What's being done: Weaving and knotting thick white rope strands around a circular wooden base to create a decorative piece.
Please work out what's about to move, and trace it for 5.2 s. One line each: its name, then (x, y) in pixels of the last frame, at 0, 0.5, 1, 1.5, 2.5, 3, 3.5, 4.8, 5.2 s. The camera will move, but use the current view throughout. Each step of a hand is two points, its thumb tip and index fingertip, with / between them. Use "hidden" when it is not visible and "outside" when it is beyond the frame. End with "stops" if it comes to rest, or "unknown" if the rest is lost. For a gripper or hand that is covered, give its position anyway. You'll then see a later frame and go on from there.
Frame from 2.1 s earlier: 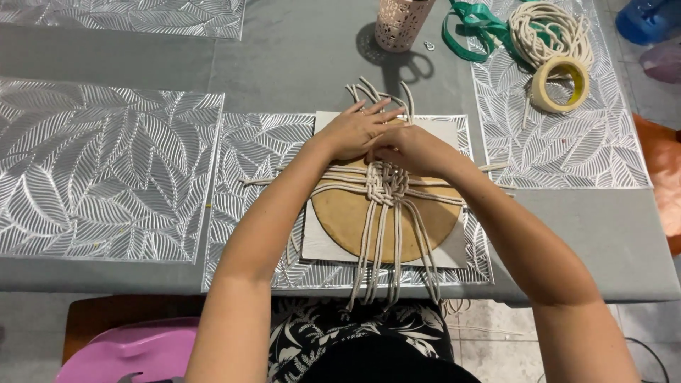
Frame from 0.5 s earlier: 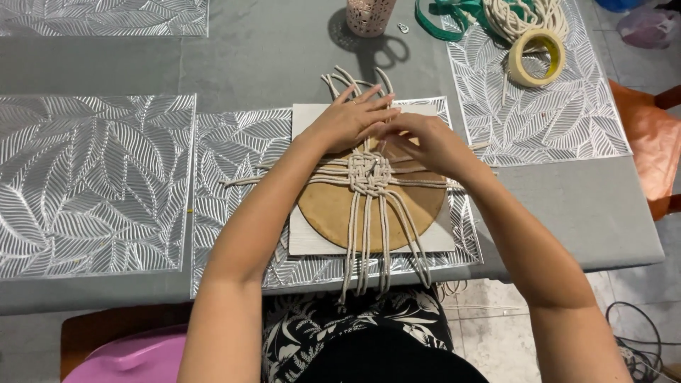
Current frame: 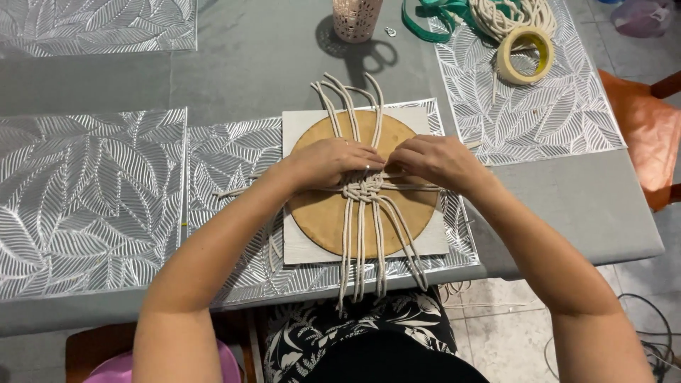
left hand: (361, 168)/(380, 167) (345, 170)/(380, 167) (356, 172)/(383, 167) (318, 177)/(312, 163) (311, 164)/(302, 175) (254, 163)/(249, 182) (311, 186)/(306, 176) (229, 205)/(234, 220) (218, 204)/(227, 209)
right hand: (399, 161)/(397, 160) (407, 160)/(404, 159) (400, 160)/(402, 158) (399, 167)/(400, 159) (390, 163)/(400, 162) (433, 146)/(442, 157) (398, 183)/(401, 173) (462, 155)/(463, 175) (481, 158)/(478, 161)

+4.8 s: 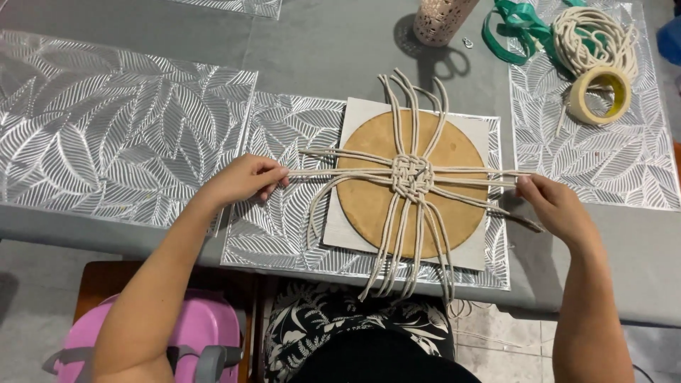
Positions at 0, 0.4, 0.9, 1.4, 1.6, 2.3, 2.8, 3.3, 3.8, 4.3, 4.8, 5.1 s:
left hand: (285, 174)/(286, 190) (276, 171)/(282, 178) (271, 158)/(273, 163) (310, 165)/(301, 163) (342, 190)/(328, 188) (319, 174)/(311, 194) (311, 176)/(307, 189) (280, 183)/(262, 181) (424, 259)/(437, 225) (425, 272)/(436, 224) (421, 222)/(419, 183) (420, 198)/(424, 159)
right hand: (522, 180)/(515, 200) (539, 187)/(533, 190) (542, 191)/(538, 193) (528, 196)/(533, 191) (493, 210)/(498, 205) (506, 190)/(499, 228) (500, 194)/(501, 211) (550, 186)/(555, 190) (431, 213)/(437, 204) (434, 199)/(441, 192) (430, 197)/(439, 168) (425, 198)/(425, 163)

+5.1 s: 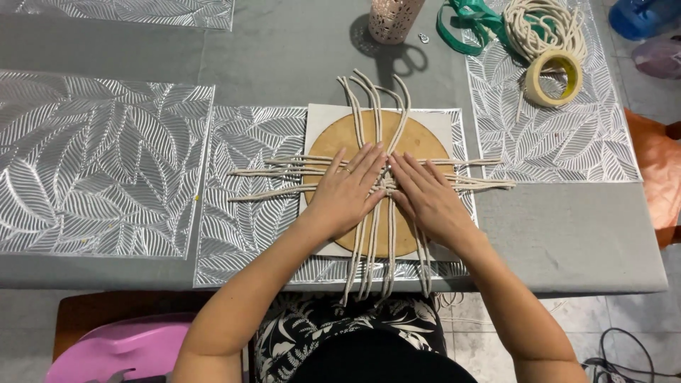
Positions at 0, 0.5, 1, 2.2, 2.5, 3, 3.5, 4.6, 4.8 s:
left hand: (386, 195)/(386, 155) (389, 203)/(390, 157) (394, 172)/(405, 175) (380, 143)/(393, 146) (378, 150)/(388, 153) (373, 149)/(385, 144) (371, 154)/(379, 149) (354, 143)/(364, 134) (365, 125)/(371, 120)
right hand: (390, 194)/(386, 159) (402, 188)/(397, 161) (422, 176)/(414, 174) (403, 142)/(395, 135) (393, 136)/(389, 133) (390, 131)/(387, 130) (378, 128)/(379, 131) (380, 121)/(375, 115) (394, 222)/(392, 215)

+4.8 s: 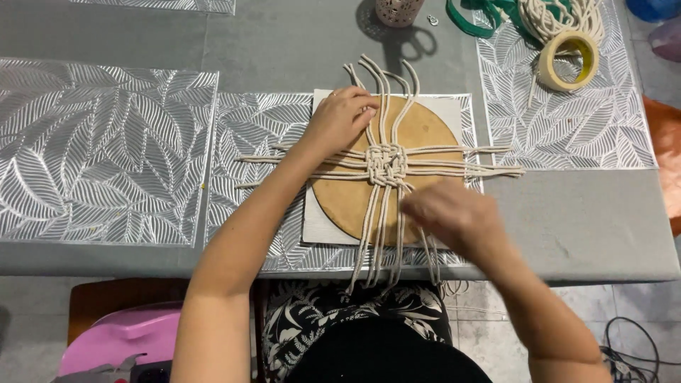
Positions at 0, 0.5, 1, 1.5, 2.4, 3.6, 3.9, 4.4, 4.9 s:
left hand: (372, 114)/(378, 109) (398, 125)/(374, 119) (385, 123)/(377, 118) (385, 59)/(391, 69) (389, 138)/(394, 127) (394, 185)/(394, 179) (394, 183)/(394, 179) (372, 223)/(356, 213) (378, 223)/(363, 220)
right hand: (402, 213)/(399, 206) (383, 263)/(370, 259) (377, 295)/(363, 293) (374, 323)/(360, 318) (376, 326)/(368, 322) (363, 316)/(354, 322) (364, 316)/(353, 320) (444, 246)/(431, 230) (382, 178)/(380, 176)

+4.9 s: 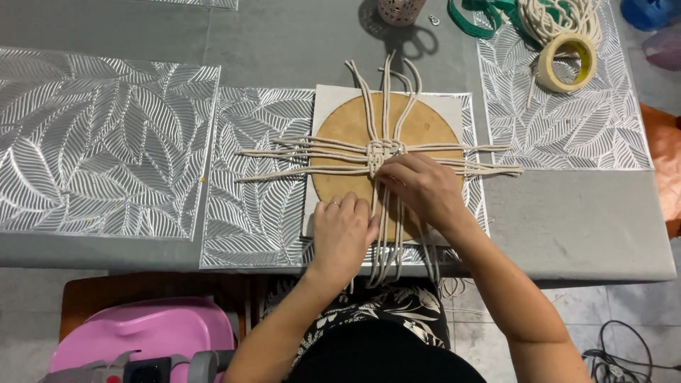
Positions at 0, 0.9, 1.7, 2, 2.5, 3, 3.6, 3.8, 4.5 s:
left hand: (380, 220)/(364, 217) (342, 152)/(332, 139) (333, 147)/(325, 143) (334, 151)/(330, 132) (364, 154)/(364, 147) (369, 152)/(363, 147) (370, 153)/(371, 148) (371, 154)/(372, 150) (374, 130)/(375, 124)
right hand: (384, 175)/(382, 173) (378, 175)/(369, 160) (375, 183)/(369, 159) (426, 139)/(419, 130) (413, 155)/(413, 148) (412, 157)/(415, 147) (409, 150)/(408, 144) (406, 151)/(405, 145) (409, 131)/(408, 127)

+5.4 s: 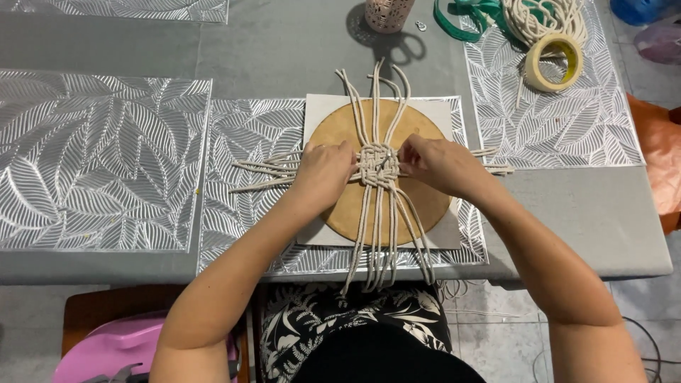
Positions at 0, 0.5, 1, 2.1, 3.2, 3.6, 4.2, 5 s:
left hand: (356, 170)/(349, 166) (357, 165)/(351, 167) (362, 167)/(360, 166) (356, 182)/(347, 175) (364, 175)/(360, 178) (364, 177)/(353, 169) (385, 203)/(377, 152) (400, 119)/(389, 110)
right hand: (405, 171)/(407, 162) (404, 165)/(404, 161) (396, 165)/(400, 161) (403, 180)/(407, 173) (394, 174)/(399, 168) (397, 176)/(405, 167) (379, 200)/(379, 152) (396, 154)/(388, 143)

